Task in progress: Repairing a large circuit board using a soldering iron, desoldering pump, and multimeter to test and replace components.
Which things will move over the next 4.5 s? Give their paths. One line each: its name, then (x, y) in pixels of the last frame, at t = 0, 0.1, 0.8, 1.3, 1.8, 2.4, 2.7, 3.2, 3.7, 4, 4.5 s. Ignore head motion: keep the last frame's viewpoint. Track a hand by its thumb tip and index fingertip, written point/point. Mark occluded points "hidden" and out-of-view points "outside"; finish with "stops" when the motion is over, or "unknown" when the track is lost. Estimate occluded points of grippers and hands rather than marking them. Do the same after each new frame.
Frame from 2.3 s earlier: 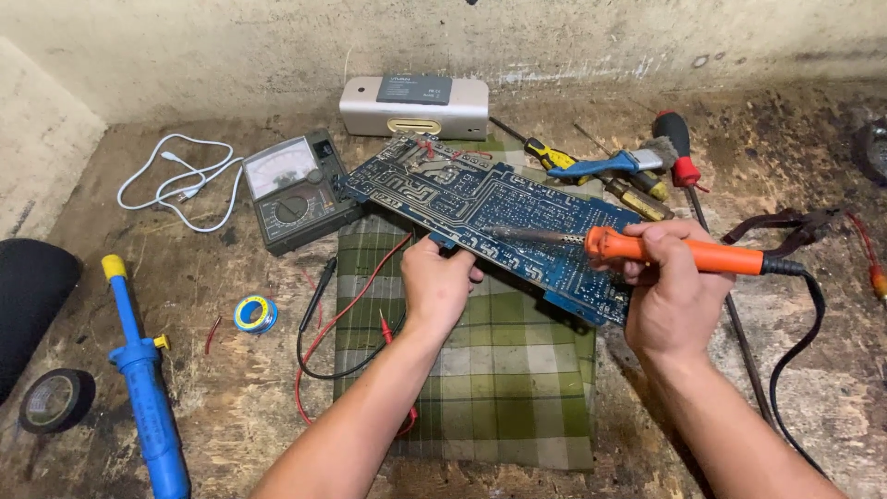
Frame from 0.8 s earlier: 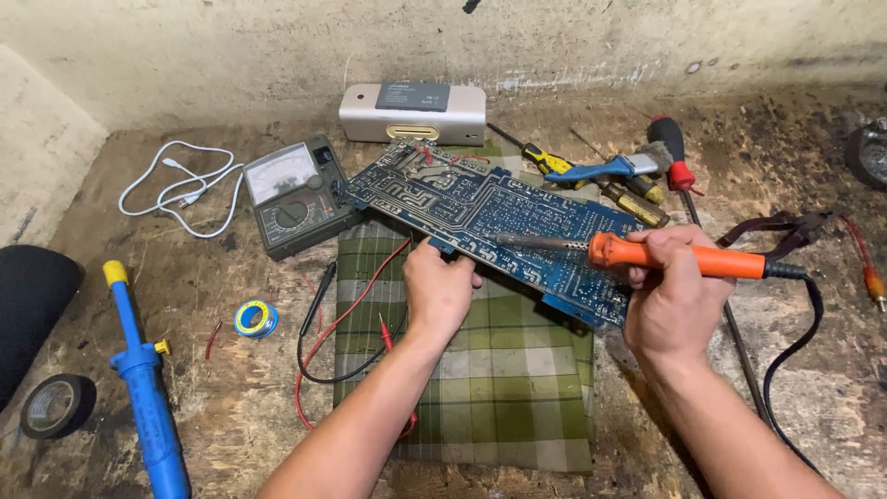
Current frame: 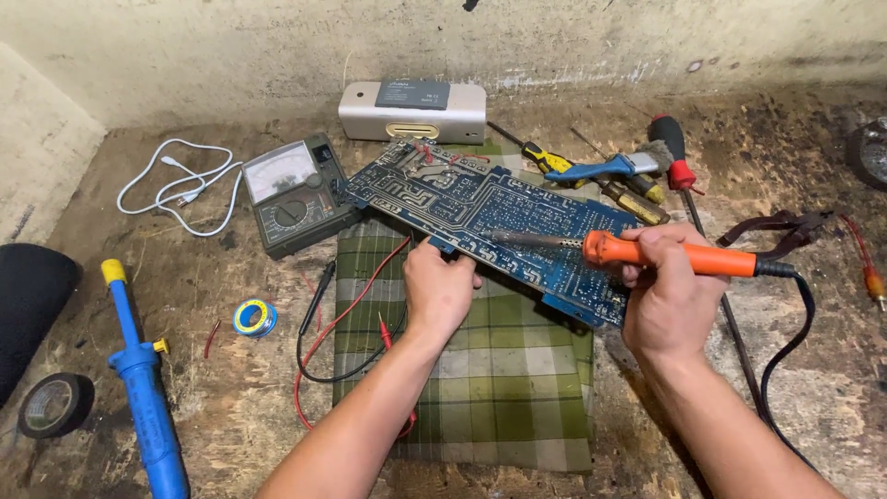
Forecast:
orange soldering iron: (647, 254) (647, 252) (648, 253) (652, 254) (664, 253) (691, 234) (676, 238) (676, 240) outside outside outside
dark long-nose pliers: (787, 227) (787, 227) (787, 227) (787, 227) (787, 227) (787, 227) (787, 227) (787, 227) (787, 227) (787, 227) (755, 243)
left hand: (463, 267)/(476, 258) (464, 267)/(473, 257) (465, 266)/(478, 256) (465, 266)/(479, 263) (469, 265)/(479, 269) (435, 247)/(442, 237) (441, 244)/(448, 231) (449, 234)/(451, 233) (441, 233)/(441, 231) (449, 232)/(446, 225) (436, 222)/(439, 205)
right hand: (652, 241)/(643, 247) (651, 240)/(643, 247) (652, 240)/(645, 248) (660, 240)/(651, 245) (672, 238)/(667, 247) (713, 220)/(694, 224) (694, 223)/(678, 224) (696, 220)/(678, 221) outside outside (748, 207)/(789, 215)

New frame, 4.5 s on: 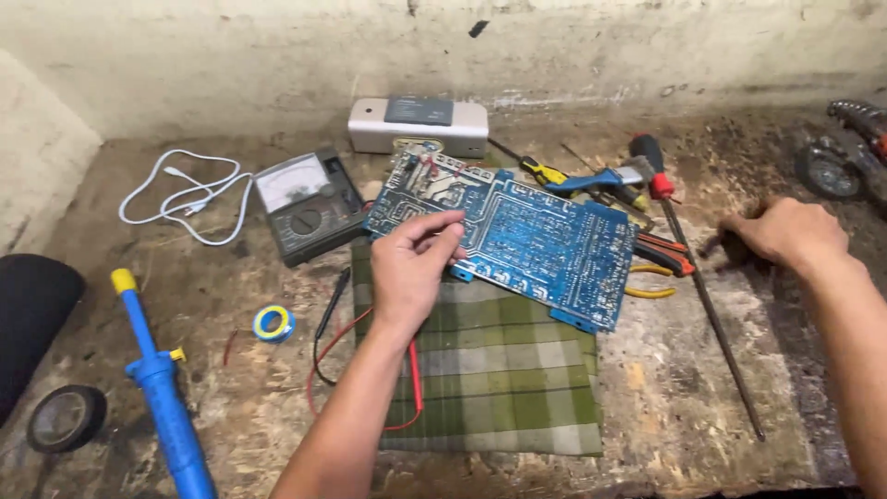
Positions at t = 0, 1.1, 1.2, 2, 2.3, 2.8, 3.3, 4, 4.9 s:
dark long-nose pliers: (735, 244) (499, 282) (493, 292) (472, 302) (475, 300) (484, 297) (476, 300) (471, 300) (468, 302)
left hand: (459, 229)/(460, 213) (432, 211)/(431, 194) (433, 212)/(432, 196) (434, 213)/(434, 199) (436, 217)/(437, 201) (435, 220)/(440, 207) (432, 218)/(435, 205) stops
right hand: (720, 216)/(754, 223) (509, 284)/(510, 294) (500, 292)/(498, 306) (485, 295)/(486, 312) (487, 292)/(490, 311) (496, 290)/(499, 311) (495, 299)/(491, 314) stops

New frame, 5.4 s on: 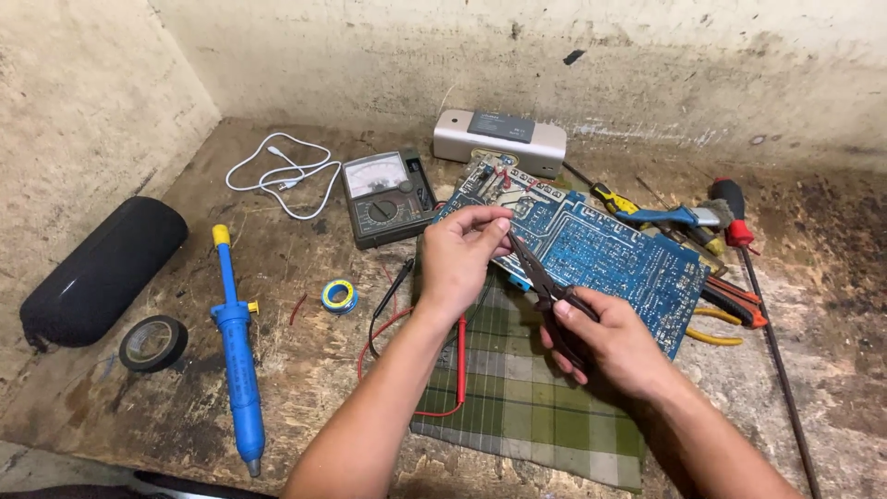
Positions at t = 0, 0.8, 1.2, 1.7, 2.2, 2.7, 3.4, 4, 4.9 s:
right hand: (555, 306)/(549, 322) (549, 309)/(559, 327) (547, 311)/(572, 332) (545, 312)/(575, 328) (541, 319)/(566, 328) (549, 311)/(570, 332) (551, 306)/(542, 318) (550, 305)/(549, 327) (552, 303)/(546, 325)

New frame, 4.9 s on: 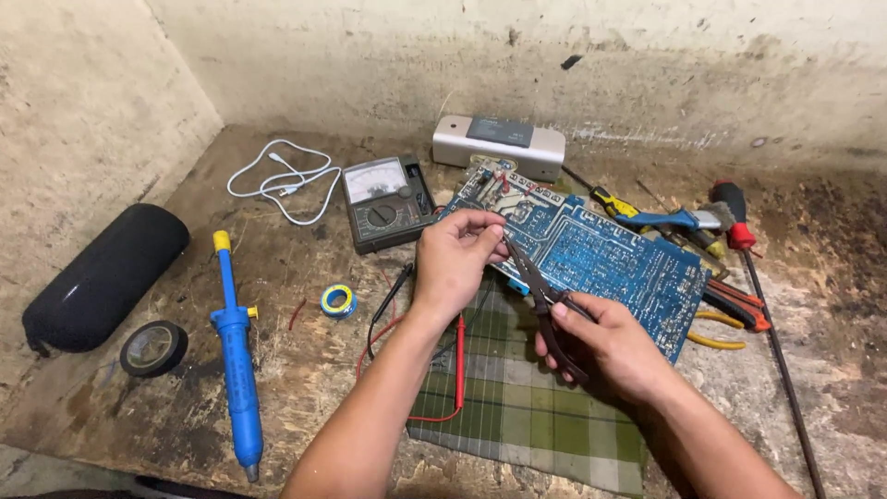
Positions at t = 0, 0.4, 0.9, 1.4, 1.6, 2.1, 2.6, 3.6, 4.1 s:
orange soldering iron: hidden hidden hidden outside outside hidden hidden (688, 258) (676, 259)
dark long-nose pliers: (545, 295) (547, 295) (550, 294) (654, 252) (633, 264) (625, 277) stops
left hand: (495, 229)/(501, 219) (496, 229)/(503, 222) (503, 229)/(507, 220) (491, 219)/(490, 210) (496, 225)/(494, 214) (507, 229)/(504, 221) (503, 230)/(503, 221) (522, 208)/(519, 199) (528, 209)/(526, 202)
right hand: (551, 308)/(545, 330) (552, 308)/(548, 328) (558, 305)/(552, 325) (641, 271)/(657, 273) (630, 282)/(647, 280) unknown

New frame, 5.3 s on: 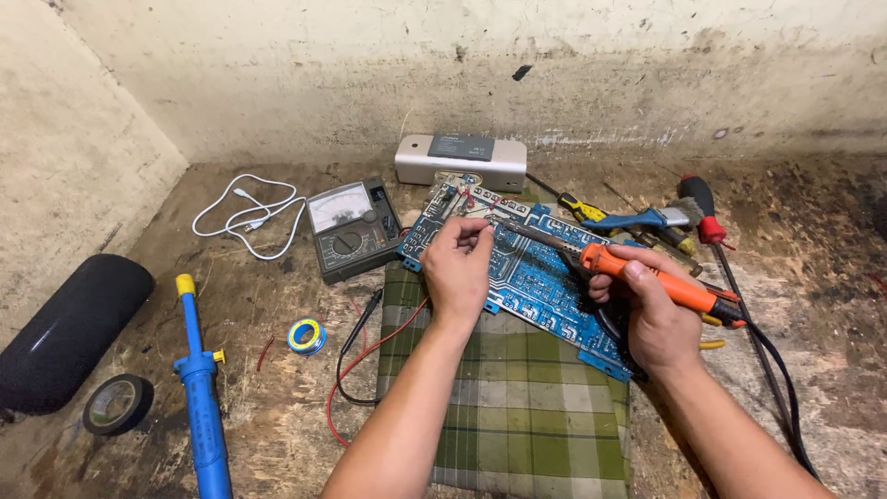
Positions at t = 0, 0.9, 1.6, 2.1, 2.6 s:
orange soldering iron: (626, 269) (755, 240) (640, 267) stops
right hand: (627, 264)/(611, 242) (749, 239)/(757, 216) (655, 264)/(629, 250) stops

